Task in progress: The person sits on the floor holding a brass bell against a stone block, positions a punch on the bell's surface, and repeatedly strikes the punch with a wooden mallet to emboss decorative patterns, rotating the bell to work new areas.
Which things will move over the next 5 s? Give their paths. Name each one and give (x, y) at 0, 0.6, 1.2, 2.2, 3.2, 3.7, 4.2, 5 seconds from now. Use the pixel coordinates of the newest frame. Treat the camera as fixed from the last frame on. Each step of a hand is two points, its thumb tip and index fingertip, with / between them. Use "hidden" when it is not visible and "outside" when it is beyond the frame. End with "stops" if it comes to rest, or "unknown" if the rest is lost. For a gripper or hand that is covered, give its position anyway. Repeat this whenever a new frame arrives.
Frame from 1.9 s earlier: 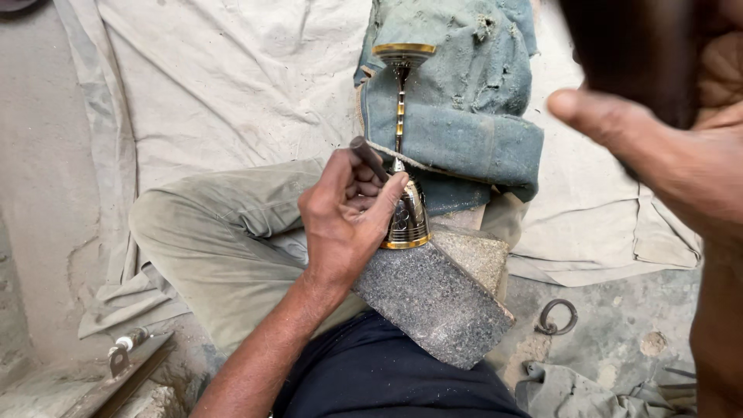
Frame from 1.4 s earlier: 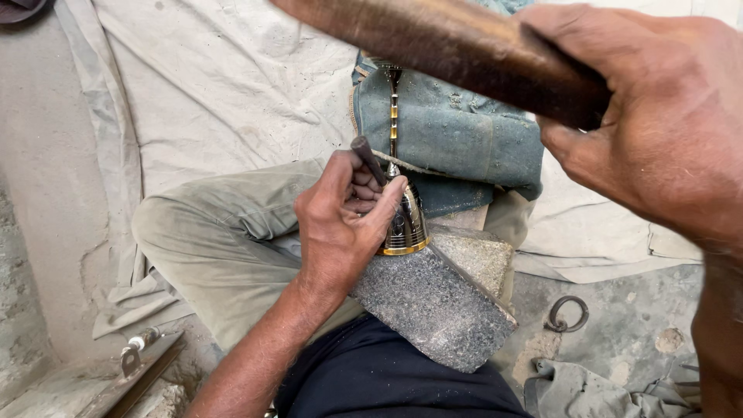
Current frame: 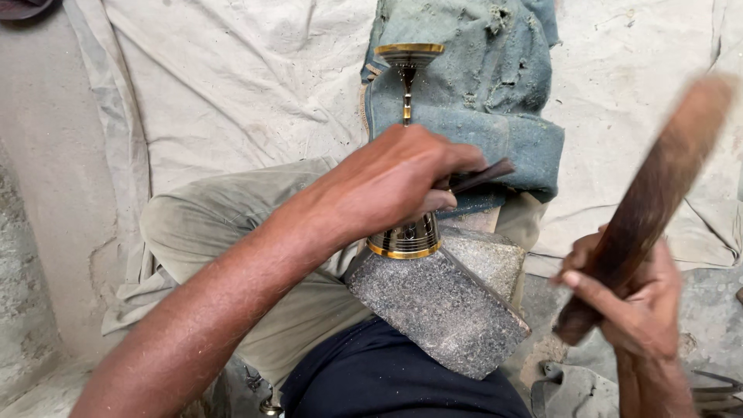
wooden mallet stick: (648, 207) (557, 256) (649, 167) (532, 190) (595, 271) (589, 300) (592, 235) (469, 140)
dark metal punch: (476, 178) (477, 205) (453, 170) (399, 203) (466, 226) (467, 254) (408, 212) (394, 203)
left hand: (453, 209)/(480, 164) (451, 214)/(490, 190) (436, 204)/(450, 162) (406, 240)/(400, 194) (433, 247)/(461, 216) (439, 237)/(471, 234) (411, 243)/(403, 203) (417, 226)/(395, 200)
right hand: (574, 269)/(599, 240) (527, 301)/(543, 281) (580, 237)/(596, 218) (507, 269)/(508, 220) (539, 304)/(562, 283) (531, 313)/(545, 300) (544, 283)/(560, 242) (567, 190)/(544, 125)

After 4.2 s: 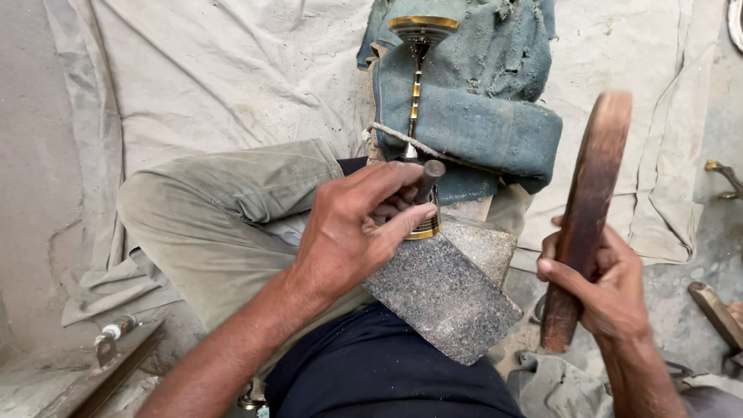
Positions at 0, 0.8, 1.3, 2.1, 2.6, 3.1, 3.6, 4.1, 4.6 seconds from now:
wooden mallet stick: (587, 218) (497, 108) (496, 105) (487, 141) (549, 144) (609, 179) (592, 237) (539, 265) (616, 243)
dark metal punch: (426, 183) (410, 175) (395, 186) (415, 181) (451, 164) (494, 177) (501, 204) (498, 230) (496, 199)
left hand: (427, 215)/(422, 174) (431, 200)/(411, 173) (428, 196)/(401, 195) (439, 192)/(415, 178) (457, 194)/(446, 160) (470, 210)/(482, 174) (475, 216)/(498, 191) (474, 209)/(497, 212) (465, 221)/(507, 186)
right hand: (541, 264)/(557, 226) (589, 161)/(575, 94) (606, 172)/(607, 97) (592, 173)/(580, 98) (614, 179)/(605, 127) (568, 233)/(585, 215) (534, 267)/(559, 243) (520, 276)/(545, 257) (528, 267)/(546, 253)

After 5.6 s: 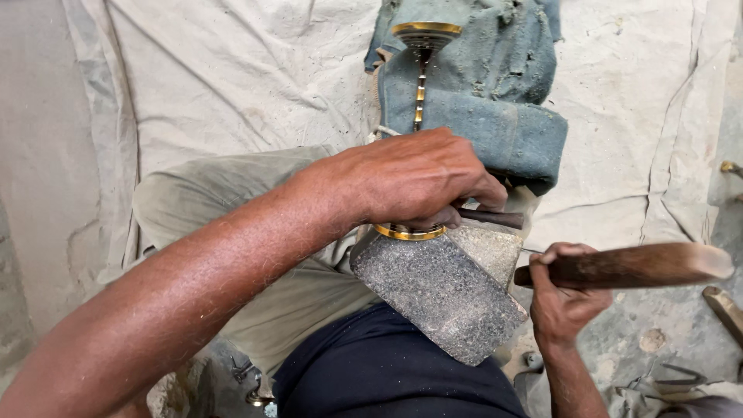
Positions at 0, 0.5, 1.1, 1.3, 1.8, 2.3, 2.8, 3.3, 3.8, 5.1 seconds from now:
wooden mallet stick: (627, 266) (604, 291) (584, 284) (583, 284) (605, 271) (624, 244) (576, 261) (569, 268) (584, 231) (626, 82)
dark metal punch: (488, 217) (370, 173) (335, 168) (325, 167) (419, 151) (491, 180) (493, 202) (492, 214) (485, 189) (433, 145)
goblet-shaped brass bell: (417, 128) (414, 168) (411, 162) (414, 149) stops
left hand: (456, 220)/(491, 201) (399, 190)/(386, 163) (417, 238)/(400, 172) (337, 188)/(341, 157) (421, 184)/(433, 143) (464, 209)/(501, 171) (466, 188)/(504, 190) (467, 183)/(493, 207) (448, 186)/(488, 176) (441, 177)/(433, 134)
right hand: (540, 252)/(560, 249) (539, 278)/(576, 273) (529, 280)/(551, 273) (531, 278)/(553, 271) (529, 272)/(544, 267) (524, 265)/(542, 235) (523, 266)/(541, 262) (532, 254)/(550, 257) (538, 249)/(554, 237) (575, 149)/(599, 117)

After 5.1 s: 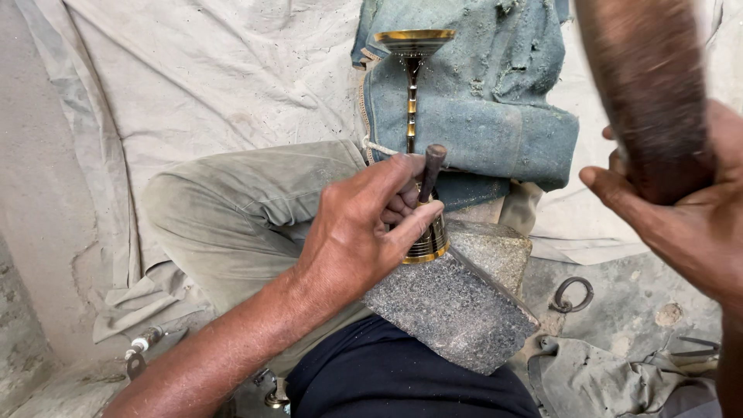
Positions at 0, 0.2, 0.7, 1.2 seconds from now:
wooden mallet stick: (650, 87) (569, 131) (668, 226) (652, 271)
dark metal punch: (430, 175) (447, 176) (476, 195) (494, 228)
left hand: (439, 210)/(428, 164) (444, 216)/(440, 168) (459, 231)/(476, 183) (458, 243)/(500, 212)
right hand: (590, 165)/(618, 127) (597, 198)/(603, 161) (603, 246)/(621, 238) (563, 270)/(576, 269)

